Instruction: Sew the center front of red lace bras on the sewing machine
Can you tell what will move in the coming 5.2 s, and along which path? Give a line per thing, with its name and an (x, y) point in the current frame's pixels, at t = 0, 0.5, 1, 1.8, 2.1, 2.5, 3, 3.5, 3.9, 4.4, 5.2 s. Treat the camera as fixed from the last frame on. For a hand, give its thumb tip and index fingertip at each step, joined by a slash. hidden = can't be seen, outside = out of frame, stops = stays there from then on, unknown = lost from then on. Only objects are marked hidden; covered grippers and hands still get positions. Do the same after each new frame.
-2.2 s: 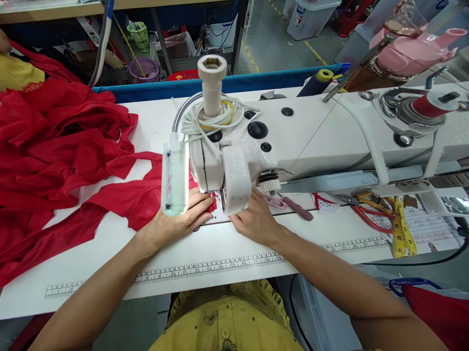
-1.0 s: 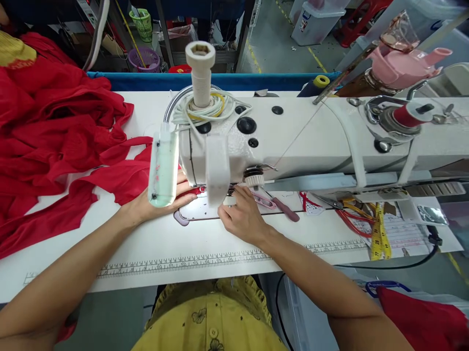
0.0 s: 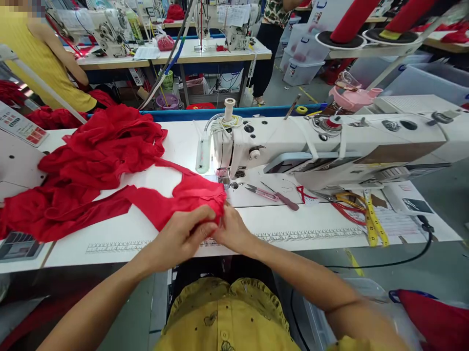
red lace bra: (192, 198) (223, 216) (224, 209) (218, 208) (221, 208) (221, 208) (220, 205) (220, 203) (220, 203) (224, 203) (225, 203)
left hand: (210, 221)/(207, 227) (186, 201)/(183, 193) (224, 233)/(230, 216) (212, 207)/(207, 191) (216, 205)/(209, 205) (213, 206)/(215, 198) (213, 213)/(220, 209) (213, 212)/(220, 202) (218, 209)/(220, 209) (219, 205)/(219, 209) (220, 205)/(222, 210)
right hand: (205, 222)/(208, 215) (259, 206)/(256, 193) (241, 209)/(230, 205) (229, 217)/(222, 212) (231, 217)/(225, 210) (232, 217)/(226, 208) (223, 212)/(218, 200) (224, 215)/(220, 197) (230, 206)/(223, 203) (231, 205)/(225, 200) (232, 205)/(226, 196)

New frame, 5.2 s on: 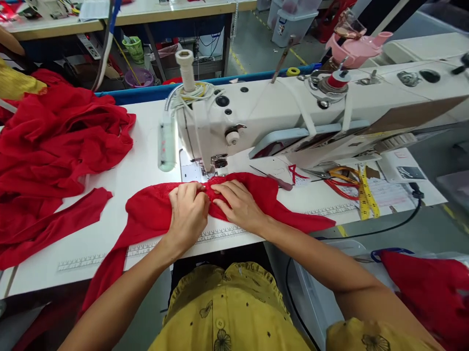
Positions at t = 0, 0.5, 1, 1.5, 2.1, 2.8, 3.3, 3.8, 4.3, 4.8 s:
scissors with red and yellow handles: (339, 179) (339, 179) (339, 179) (339, 179) (339, 179) (339, 179) (336, 177) (361, 187) (245, 207) (237, 206)
awl with mauve handle: (280, 181) (280, 181) (280, 181) (280, 181) (293, 192) (281, 171) (252, 174) stops
left hand: (203, 199)/(206, 205) (187, 197)/(188, 203) (205, 203)/(207, 204) (202, 199)/(204, 204) (202, 199)/(200, 203) (202, 200)/(202, 205) (200, 199)/(201, 205) stops
right hand: (216, 198)/(209, 189) (241, 187)/(235, 178) (237, 202)/(230, 197) (228, 207)/(223, 201) (282, 188)/(274, 180) (282, 175)/(279, 169) (346, 185)/(338, 177) (349, 192)/(350, 188) (242, 212)/(259, 204) (240, 206)/(251, 203)

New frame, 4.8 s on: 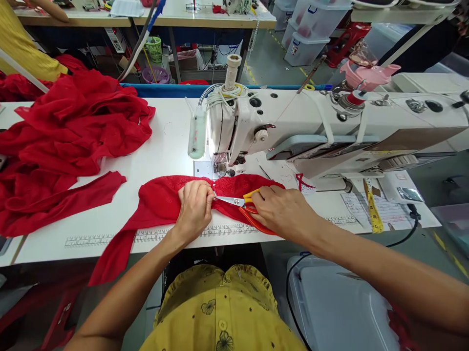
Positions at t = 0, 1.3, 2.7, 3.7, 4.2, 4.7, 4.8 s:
scissors with red and yellow handles: (248, 203) (340, 207) stops
left hand: (210, 194)/(212, 198) (217, 214)/(219, 198) (213, 200)/(217, 185) (214, 204)/(213, 184) (214, 203)/(214, 187) stops
right hand: (251, 203)/(261, 203) (226, 200)/(220, 195) (218, 202)/(215, 186) (219, 208)/(216, 185) stops

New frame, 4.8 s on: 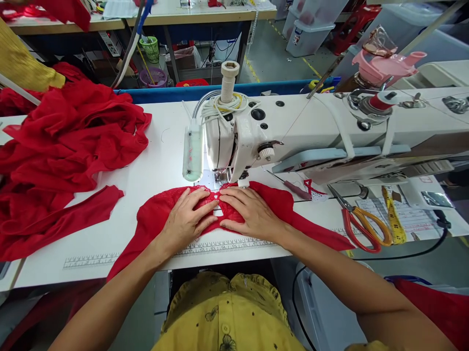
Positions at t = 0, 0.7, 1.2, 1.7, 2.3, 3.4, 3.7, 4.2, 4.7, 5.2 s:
awl with mauve handle: (293, 187) (293, 187) (293, 187) (293, 187) (293, 187) (293, 187) (293, 187) (293, 187) (304, 210) (210, 242)
left hand: (214, 216)/(217, 203) (215, 217)/(216, 198) (211, 212)/(214, 201) (210, 212)/(218, 201) (211, 213)/(218, 203) (209, 211)/(218, 202) (209, 212)/(218, 201) (209, 211)/(218, 201) (208, 211)/(217, 202) (202, 228)/(217, 227)
right hand: (221, 223)/(218, 199) (221, 223)/(217, 198) (221, 223)/(217, 197) (222, 219)/(217, 196) (222, 220)/(216, 196) (223, 219)/(218, 199) (223, 219)/(218, 199) (252, 199)/(245, 188) (297, 195)/(289, 183) (216, 246)/(206, 240)

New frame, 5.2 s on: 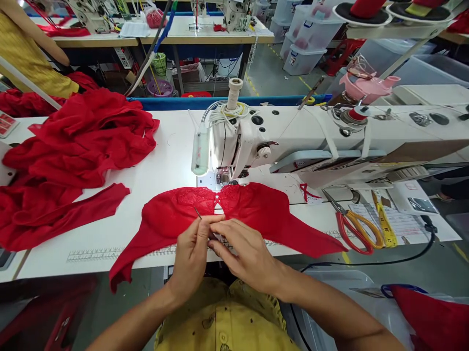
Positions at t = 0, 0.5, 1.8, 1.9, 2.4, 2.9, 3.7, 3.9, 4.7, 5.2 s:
awl with mauve handle: (213, 234) (210, 204) (218, 208) (218, 210) (221, 221) hidden hidden hidden hidden (287, 257)
left hand: (206, 219)/(219, 220) (201, 203)/(212, 197) (209, 203)/(213, 196) (209, 204)/(212, 196) (214, 228)/(219, 219) (209, 205)/(217, 200) (211, 206)/(218, 195) (211, 206)/(218, 195) (215, 208)/(216, 192) (183, 246)/(191, 232)
right hand: (218, 236)/(209, 230) (219, 212)/(220, 199) (221, 211)/(219, 201) (221, 212)/(218, 202) (224, 227)/(213, 209) (222, 203)/(220, 199) (218, 210)/(220, 193) (218, 210)/(218, 192) (219, 213)/(222, 195) (273, 244)/(265, 233)

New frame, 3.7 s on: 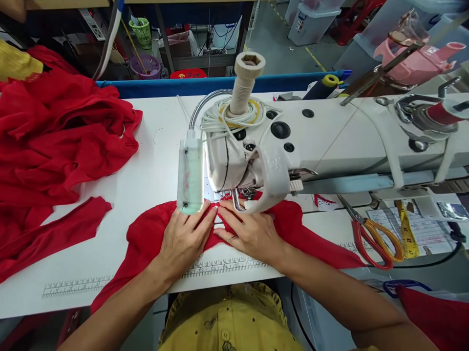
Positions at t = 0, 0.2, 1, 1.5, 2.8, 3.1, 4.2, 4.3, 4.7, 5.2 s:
red lace bra: (218, 219) (218, 219) (216, 221) (218, 230) (219, 226) (218, 222) (219, 229) (217, 230) (219, 219) (217, 222)
awl with mauve handle: hidden hidden hidden (305, 300) (247, 247) (240, 239) hidden hidden (335, 216) (331, 227)
left hand: (208, 224)/(216, 210) (208, 224)/(216, 210) (213, 228)/(214, 207) (176, 283)/(183, 273) (221, 250)/(222, 225) (222, 244)/(221, 218) (214, 249)/(219, 232) (206, 249)/(213, 236) (216, 212)/(207, 192) (202, 218)/(200, 202)
right hand: (217, 229)/(218, 207) (217, 228)/(216, 205) (218, 234)/(221, 211) (286, 278)/(275, 266) (234, 229)/(226, 221) (226, 223)/(224, 215) (264, 244)/(254, 232) (293, 234)/(284, 223) (351, 216)/(340, 206) (323, 214)/(314, 203)

